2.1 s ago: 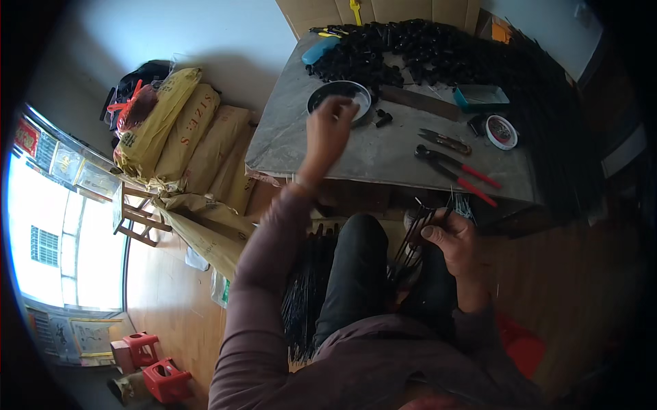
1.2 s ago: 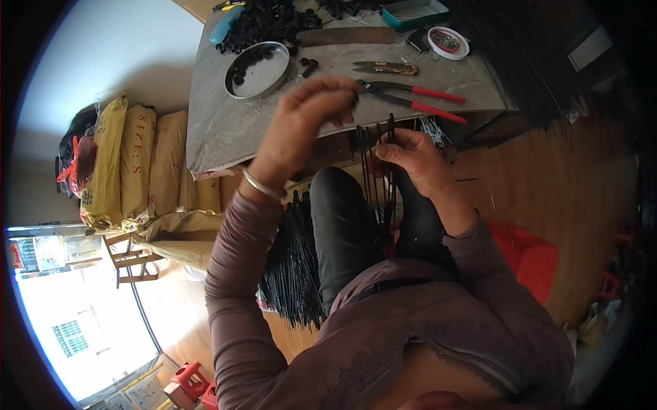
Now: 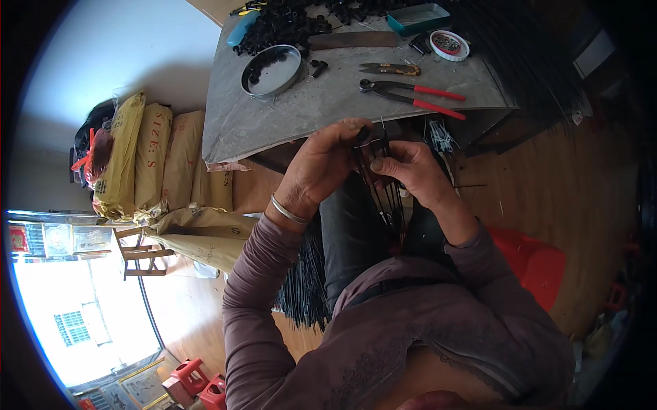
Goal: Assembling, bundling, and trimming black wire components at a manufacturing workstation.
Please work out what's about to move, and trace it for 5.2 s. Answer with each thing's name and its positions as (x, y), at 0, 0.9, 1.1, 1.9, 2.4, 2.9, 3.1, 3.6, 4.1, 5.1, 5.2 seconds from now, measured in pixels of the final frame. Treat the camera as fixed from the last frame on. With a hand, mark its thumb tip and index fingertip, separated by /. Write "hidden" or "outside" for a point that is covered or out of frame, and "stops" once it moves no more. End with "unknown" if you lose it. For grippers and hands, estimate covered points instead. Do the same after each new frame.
bundle of black wire ribs: (381, 182) (387, 183) (387, 184) (393, 183) (399, 190) (399, 186) (392, 181) (406, 186) (391, 188) (343, 193) (341, 190)
small black plastic cap: (361, 134) (371, 131) (376, 131) (376, 128) (382, 132) (391, 131) (383, 120) (373, 135) (367, 142) (325, 153) (320, 153)
left hand: (348, 126)/(369, 124) (363, 117)/(373, 124) (368, 118)/(376, 128) (374, 137)/(375, 118) (376, 136)/(382, 121) (383, 134)/(398, 123) (380, 123)/(379, 113) (378, 145)/(378, 130) (379, 154)/(378, 137) (291, 139)/(334, 143) (284, 142)/(332, 148)
right hand: (372, 163)/(371, 167) (378, 159)/(376, 163) (377, 158)/(377, 163) (387, 145)/(384, 143) (386, 150)/(383, 155) (387, 156)/(387, 161) (383, 144)/(388, 151) (393, 149)/(392, 152) (383, 159)/(383, 165) (341, 150)/(340, 120) (337, 155)/(335, 132)

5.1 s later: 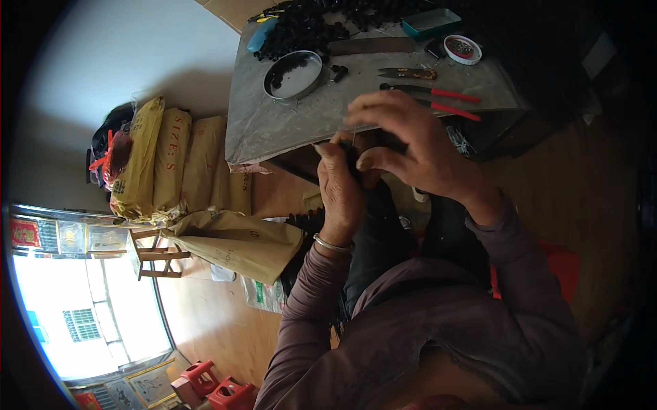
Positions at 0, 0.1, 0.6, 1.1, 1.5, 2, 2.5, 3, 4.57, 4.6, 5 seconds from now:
bundle of black wire ribs: (366, 190) (365, 188) (360, 203) (368, 210) (371, 214) (381, 221) (373, 224) (368, 229) (383, 212) stops
red-handled end-cutting pliers: (431, 99) (431, 99) (421, 95) (419, 100) (406, 153) (432, 188) (420, 199) (413, 197) (468, 42) (465, 39) (443, 42)
small black plastic cap: (349, 152) (345, 152) (337, 182) (347, 177) (352, 174) (374, 187) (367, 198) (355, 195) (355, 189) stops
left hand: (317, 137)/(358, 142) (310, 141)/(356, 147) (306, 167)/(350, 184) (315, 163)/(368, 168) (320, 162)/(367, 167) (344, 163)/(385, 177) (337, 178)/(379, 187) (326, 176)/(370, 186) (329, 170)/(369, 185) (329, 169)/(370, 185) (335, 169)/(375, 182)
right hand: (365, 148)/(364, 120) (361, 154)/(359, 131) (427, 103)/(434, 94) (424, 131)/(432, 118) (437, 144)/(428, 135) (454, 219)/(440, 203) (440, 221)/(435, 211) (439, 240)/(437, 227) (465, 57)/(469, 52) (465, 51)/(469, 47) (452, 48)/(454, 45)

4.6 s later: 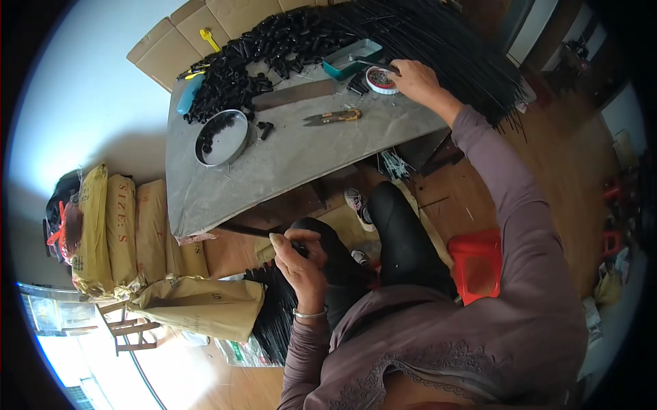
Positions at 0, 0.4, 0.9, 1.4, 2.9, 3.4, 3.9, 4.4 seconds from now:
bundle of black wire ribs: (331, 263) (332, 262) (322, 267) (316, 282) stops
red-handled end-cutting pliers: (386, 68) (364, 75) (354, 93) (323, 199) (320, 198) (323, 196) stops
left hand: (270, 235)/(312, 241) (275, 235)/(316, 237) (261, 234)/(292, 225) (259, 252)/(288, 238) (260, 252)/(287, 220) (260, 252)/(293, 221) stops
right hand: (387, 80)/(391, 74) (373, 79)/(375, 75) (350, 132)/(353, 138) (297, 245)/(299, 251) stops

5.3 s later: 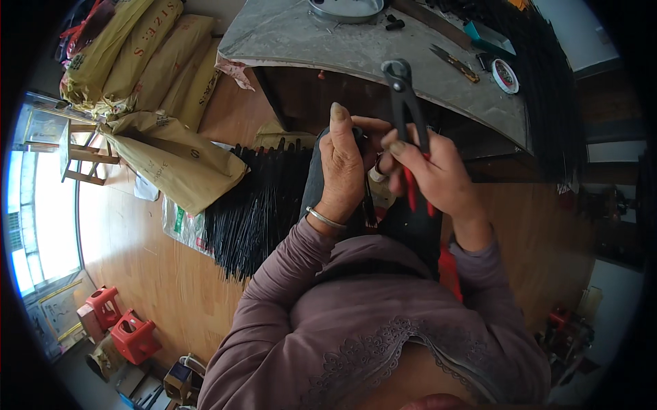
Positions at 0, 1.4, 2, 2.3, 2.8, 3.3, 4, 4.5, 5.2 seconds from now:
bundle of black wire ribs: (368, 193) (372, 193) (386, 136) (241, 84) (275, 187) (273, 181) (280, 181) stops
red-handled end-cutting pliers: (411, 128) (440, 179) (429, 116) (470, 86) (475, 85) stops
small black plastic cap: (358, 136) (372, 146) hidden hidden hidden hidden hidden hidden hidden
left hand: (333, 105)/(380, 123) (361, 106)/(397, 146) (329, 43)/(372, 60) unknown
right hand: (392, 148)/(386, 147) (438, 197)/(436, 188) (423, 138)/(430, 130) (442, 93)/(462, 86) (536, 67)/(543, 70) (556, 76)/(566, 79) (562, 77)/(567, 79) (559, 72)/(563, 76) (550, 77)/(556, 80)

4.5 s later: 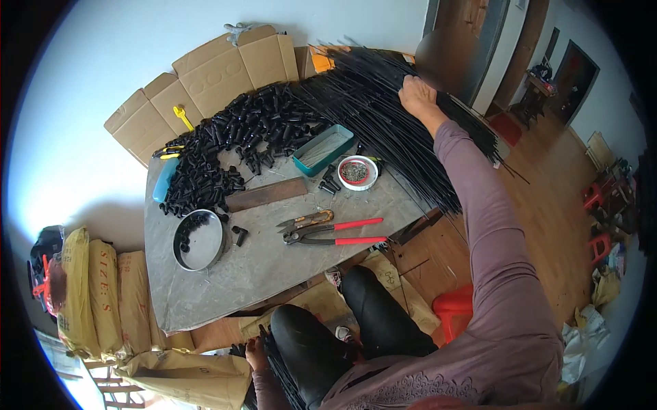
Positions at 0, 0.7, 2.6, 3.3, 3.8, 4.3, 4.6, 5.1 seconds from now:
bundle of black wire ribs: (395, 80) (404, 94) (238, 123) (253, 211) (262, 208) (285, 260) (253, 300) (282, 247)
red-handled end-cutting pliers: (334, 234) (334, 234) (334, 234) (334, 234) (331, 232) (343, 231) (351, 230) (370, 228)
small thread snips: (307, 219) (307, 219) (307, 219) (307, 219) (307, 219) (284, 227) (266, 232) (307, 223)
left hand: (257, 339)/(258, 339) (264, 341)/(265, 340) (276, 357)/(276, 353) (209, 153)/(233, 149) (244, 179)/(266, 166) (292, 252)/(308, 229) (272, 301)/(289, 279) (299, 256)/(306, 248)
right hand: (405, 88)/(410, 85) (402, 103)/(409, 97) (238, 129)/(245, 139) (292, 265)/(288, 240) (338, 239)/(336, 220) (303, 240)/(284, 227) (272, 223)/(257, 216) (249, 187)/(234, 190)

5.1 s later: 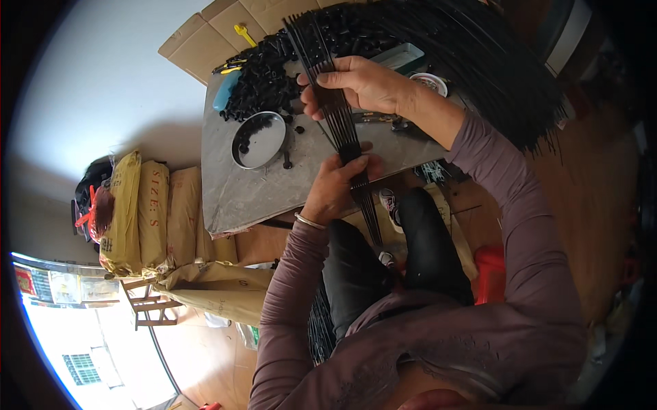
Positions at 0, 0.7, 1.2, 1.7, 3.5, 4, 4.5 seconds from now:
bundle of black wire ribs: (347, 143) (350, 159) (345, 143) (347, 139) hidden hidden (350, 147)
left hand: (363, 158)/(370, 152) (353, 193)/(323, 124) (341, 130)/(346, 115) (352, 123)/(358, 107) unknown
right hand: (321, 78)/(304, 83) (339, 163)/(326, 162) (381, 63)/(378, 63) (389, 45)/(389, 42) (388, 104)/(360, 96) (385, 104)/(359, 96) (377, 99)/(364, 93)

